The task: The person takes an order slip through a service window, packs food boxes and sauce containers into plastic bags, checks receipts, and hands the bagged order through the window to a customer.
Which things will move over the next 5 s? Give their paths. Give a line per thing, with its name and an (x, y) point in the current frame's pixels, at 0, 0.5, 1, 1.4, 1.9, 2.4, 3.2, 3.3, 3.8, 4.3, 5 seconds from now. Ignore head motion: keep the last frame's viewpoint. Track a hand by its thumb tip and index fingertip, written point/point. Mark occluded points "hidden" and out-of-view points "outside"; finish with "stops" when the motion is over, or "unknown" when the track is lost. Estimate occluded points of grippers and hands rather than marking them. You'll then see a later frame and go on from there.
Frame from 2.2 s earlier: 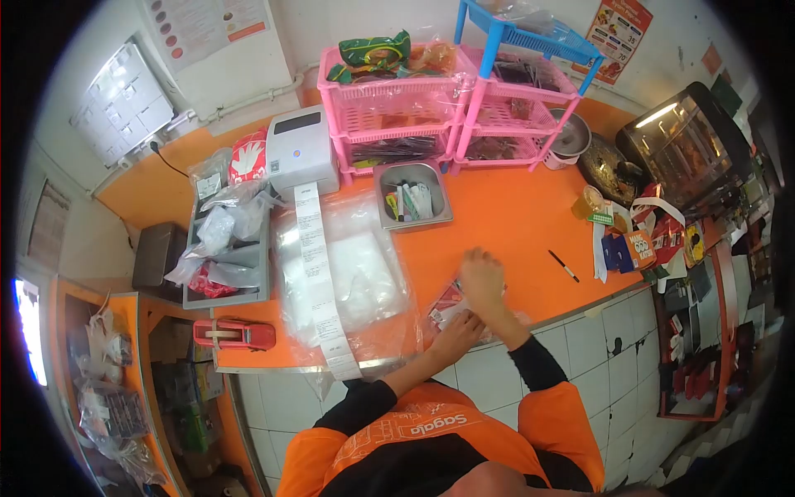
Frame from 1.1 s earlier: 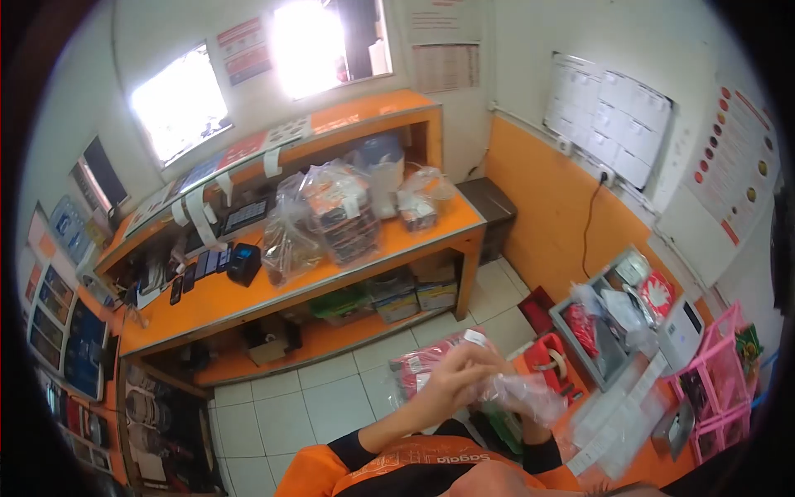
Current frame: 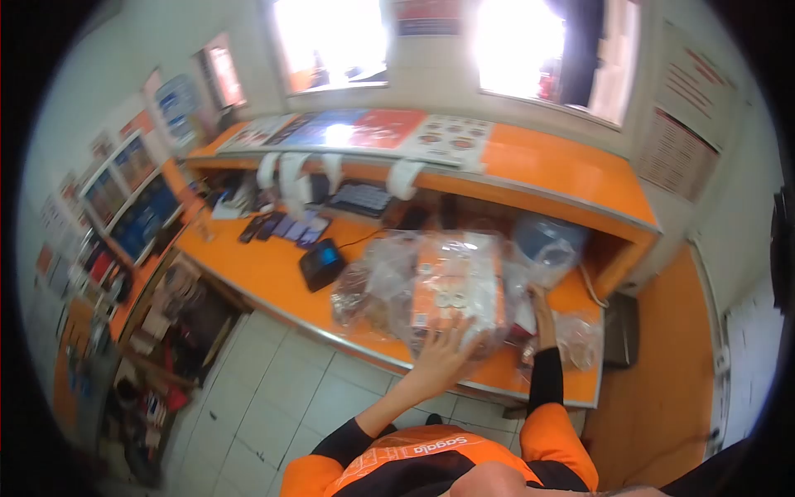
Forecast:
red food box in a clear plastic bag: (522, 317) hidden hidden hidden hidden (445, 382) (558, 298) (578, 289) (581, 267) (593, 252) (579, 266)
left hand: (471, 361)/(484, 327) (274, 260)/(272, 257) (268, 225)/(263, 223) (268, 228)/(264, 226) (272, 234)/(264, 229) (415, 331)/(430, 320) (570, 268)/(565, 251) (591, 255)/(579, 242) (596, 244)/(588, 239) (593, 239)/(586, 235) (578, 257)/(575, 252)
right hand: (527, 291)/(528, 286) (536, 291)/(538, 285) (550, 296)/(559, 293) (563, 330)/(575, 325) outside outside (553, 397)/(546, 398) (542, 377)/(537, 378) (504, 345)/(500, 343) (499, 353)/(497, 346) (497, 366)/(496, 352)

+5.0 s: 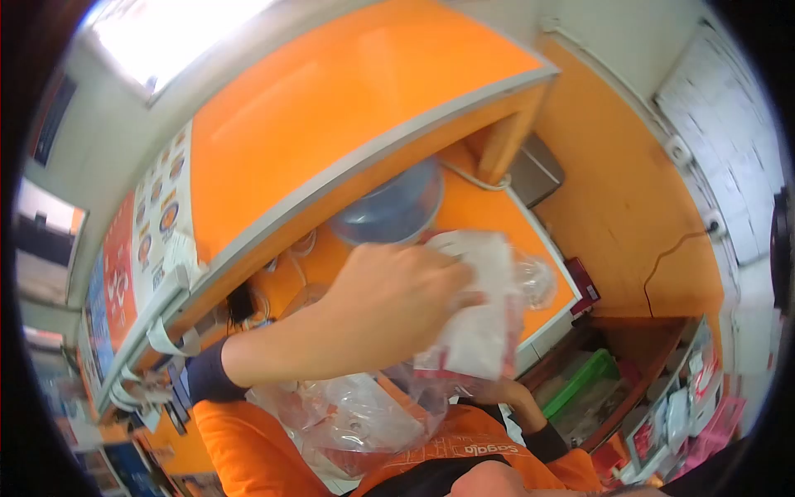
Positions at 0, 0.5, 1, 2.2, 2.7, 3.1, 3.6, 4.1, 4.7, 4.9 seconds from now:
red food box in a clear plastic bag: (476, 313) (447, 330) (469, 365) stops
long strip of printed labels: (634, 495) (634, 495) (634, 495) outside (621, 475) (640, 473) stops
left hand: (464, 303)/(450, 286) (418, 342)/(409, 311) outside outside outside outside outside outside stops
right hand: (456, 399)/(440, 379) (524, 481)/(532, 452) outside outside outside outside unknown

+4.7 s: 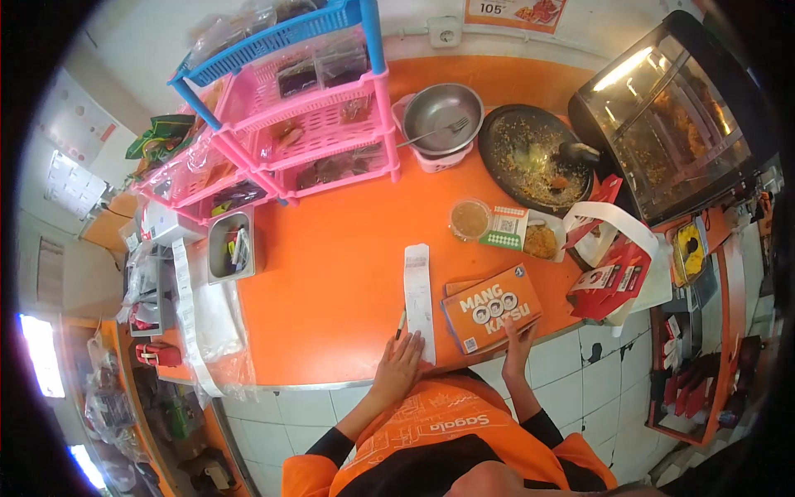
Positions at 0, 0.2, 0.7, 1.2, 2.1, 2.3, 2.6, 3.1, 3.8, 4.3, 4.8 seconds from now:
red food box in a clear plastic bag: (98, 377) (98, 377) (98, 377) (98, 377) (98, 377) (98, 377) (98, 377) (98, 377) (98, 377) (94, 376) (66, 374)
stack of Mang Katsu food boxes: (492, 311) (492, 311) (479, 303) (480, 302) (456, 313) (449, 316) stops
round cup of brown sauce: (470, 220) (470, 220) (470, 220) (470, 220) (470, 220) (469, 223) (325, 281) (266, 298) hidden hidden hidden
black and white pen: (401, 326) (399, 323) (388, 313) stops
left hand: (426, 368)/(421, 342) (423, 364)/(420, 341) (420, 362)/(422, 338) (422, 361)/(419, 331) (422, 335)/(408, 319) (383, 363)/(362, 348) (289, 429)/(286, 416) (209, 450)/(213, 437) (97, 383)/(95, 380) (89, 376)/(89, 376) (74, 385)/(71, 386)
right hand: (508, 322)/(532, 310) (509, 322)/(532, 310) (490, 320)/(511, 313) (527, 318)/(526, 307) (473, 251)/(495, 195) (458, 237)/(460, 219) (327, 307)/(303, 274) (257, 313)/(237, 281) (137, 364)/(139, 339) (117, 363)/(122, 345) (85, 357)/(87, 349)

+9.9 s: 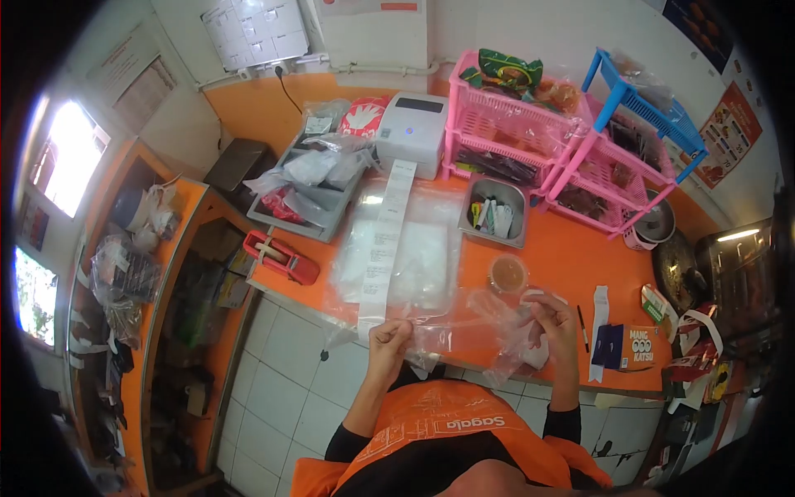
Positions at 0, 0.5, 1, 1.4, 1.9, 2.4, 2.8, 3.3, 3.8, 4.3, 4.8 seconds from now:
small clear plastic bag: (462, 323) (419, 334) (396, 338) (365, 316) (345, 333) (278, 402) (201, 449) (143, 420) (119, 376) (123, 376) (114, 383)
long white printed receipt: hidden hidden hidden hidden hidden hidden (111, 342) (111, 342) (120, 339) (115, 348) (107, 370)
left hand: (411, 328)/(413, 323) (413, 339)/(411, 339) (389, 344)/(373, 344) (355, 312)/(355, 303) (345, 332)/(341, 320) (270, 396)/(266, 389) (202, 454)/(191, 440) (140, 415)/(141, 414) (119, 350)/(109, 353) (123, 358)/(116, 356) (112, 373)/(107, 359)
right hand: (537, 304)/(526, 301) (444, 336)/(456, 329) (401, 343)/(407, 345) (402, 322)/(409, 314) (346, 337)/(354, 329) (279, 396)/(292, 390) (200, 442)/(204, 433) (114, 363)/(114, 358) (113, 342)/(114, 337) (108, 346)/(111, 343) (97, 371)/(100, 363)

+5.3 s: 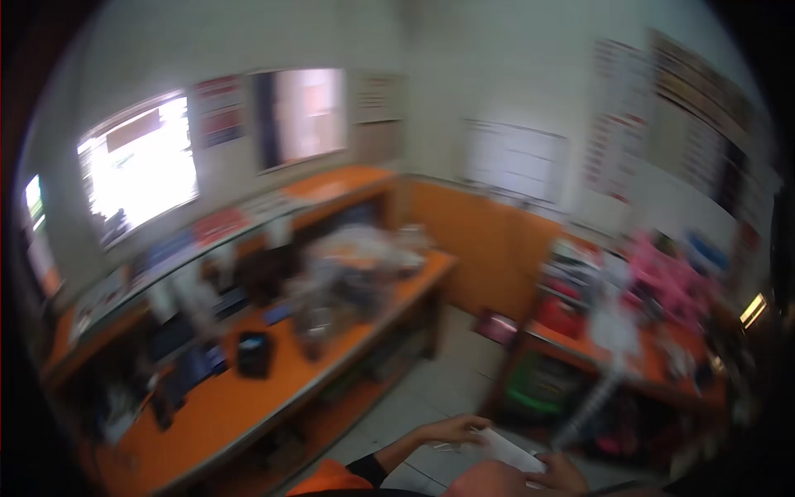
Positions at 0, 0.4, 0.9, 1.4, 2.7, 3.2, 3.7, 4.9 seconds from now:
small clear plastic bag: (445, 455) (598, 459) (689, 463) hidden hidden hidden hidden hidden
long white printed receipt: (509, 452) outside hidden hidden hidden hidden hidden hidden
left hand: (484, 438)/(489, 433) (612, 458)/(615, 451) (695, 467)/(696, 464) unknown

